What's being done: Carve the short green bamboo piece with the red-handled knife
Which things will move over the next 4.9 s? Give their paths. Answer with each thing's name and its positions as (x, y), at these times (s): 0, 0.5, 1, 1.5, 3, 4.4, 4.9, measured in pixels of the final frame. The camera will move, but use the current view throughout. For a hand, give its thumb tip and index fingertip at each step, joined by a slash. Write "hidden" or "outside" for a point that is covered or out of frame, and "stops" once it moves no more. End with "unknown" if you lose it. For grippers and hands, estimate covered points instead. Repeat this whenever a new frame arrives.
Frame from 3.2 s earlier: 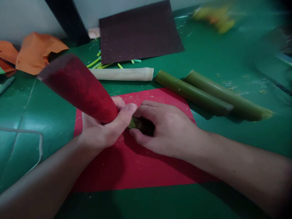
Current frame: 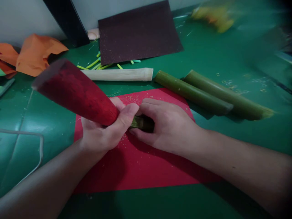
red-handled carving knife: (78, 93) (74, 95) (67, 96) (82, 94) (78, 94) (75, 91) (77, 89)
left hand: (140, 102)/(127, 123) (139, 101)/(130, 116) (133, 93)/(125, 106) (140, 102)/(129, 123) (142, 98)/(132, 114) (138, 94)/(128, 114) (137, 94)/(129, 113)

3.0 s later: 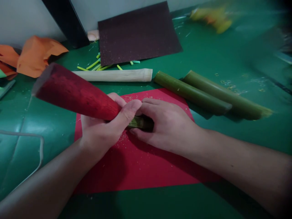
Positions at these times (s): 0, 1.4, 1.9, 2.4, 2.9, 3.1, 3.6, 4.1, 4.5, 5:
red-handled carving knife: (78, 95) (76, 92) (78, 90) (77, 90) (90, 86) (76, 88) (88, 82) (81, 87) (73, 84) (82, 86)
left hand: (142, 99)/(132, 114) (137, 95)/(128, 114) (137, 94)/(129, 113) (138, 93)/(129, 112) (138, 96)/(128, 120) (135, 91)/(127, 112) (141, 94)/(126, 118) (140, 93)/(131, 113) (135, 90)/(125, 113) (138, 93)/(129, 115)

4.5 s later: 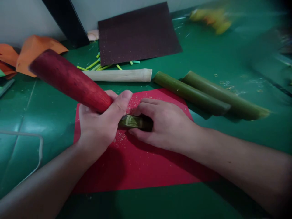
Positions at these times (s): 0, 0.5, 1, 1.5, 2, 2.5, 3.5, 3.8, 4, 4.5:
red-handled carving knife: (73, 83) (82, 86) (76, 90) (70, 103) (73, 113) (67, 122) (76, 112) (77, 114) (78, 114) (79, 117)
left hand: (135, 90)/(125, 113) (138, 93)/(128, 115) (137, 90)/(128, 113) (134, 98)/(127, 118) (131, 105)/(128, 118) (120, 100)/(121, 109) (120, 99)/(124, 109) (121, 100)/(126, 110) (121, 101)/(126, 111) (127, 103)/(127, 113)
right hand: (133, 128)/(134, 120) (132, 129)/(131, 118) (134, 128)/(132, 119) (133, 127)/(133, 122) (133, 127)/(135, 122) (136, 124)/(141, 121) (136, 123)/(137, 116) stops

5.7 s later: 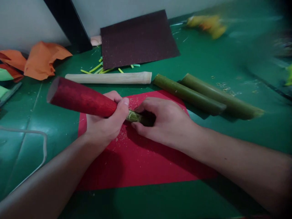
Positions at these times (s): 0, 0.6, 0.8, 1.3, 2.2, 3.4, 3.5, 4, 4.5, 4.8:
red-handled carving knife: (84, 100) (84, 97) (78, 94) (82, 97) (81, 99) (91, 95) (83, 98) (90, 97) (75, 93) (89, 96)
left hand: (126, 98)/(125, 114) (125, 105)/(122, 118) (122, 105)/(120, 118) (126, 99)/(126, 116) (125, 102)/(125, 118) (128, 104)/(126, 118) (127, 99)/(126, 112) (131, 105)/(124, 124) (127, 93)/(124, 115) (133, 105)/(127, 123)

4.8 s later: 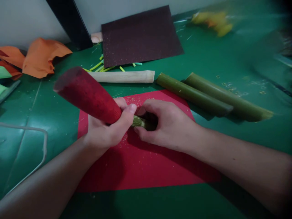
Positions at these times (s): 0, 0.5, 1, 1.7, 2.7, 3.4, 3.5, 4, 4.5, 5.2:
red-handled carving knife: (89, 96) (84, 95) (78, 88) (75, 91) (79, 96) (81, 97) (83, 96) (81, 98) (86, 96) (87, 93)
left hand: (136, 105)/(129, 124) (131, 100)/(126, 122) (131, 92)/(127, 114) (133, 94)/(125, 119) (135, 95)/(126, 117) (135, 96)/(127, 117) (139, 100)/(129, 122) (135, 97)/(128, 117) (139, 100)/(129, 121) (139, 102)/(129, 121)

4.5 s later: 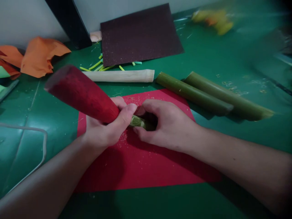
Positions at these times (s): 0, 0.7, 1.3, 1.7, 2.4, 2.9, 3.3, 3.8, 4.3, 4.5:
red-handled carving knife: (84, 96) (86, 92) (81, 94) (73, 96) (76, 93) (85, 94) (84, 92) (78, 96) (86, 92) (78, 93)
left hand: (138, 100)/(129, 121) (138, 101)/(129, 121) (136, 97)/(127, 120) (130, 91)/(124, 112) (136, 95)/(125, 118) (136, 98)/(129, 117) (139, 97)/(127, 122) (137, 92)/(128, 110) (140, 97)/(130, 117) (137, 92)/(128, 112)

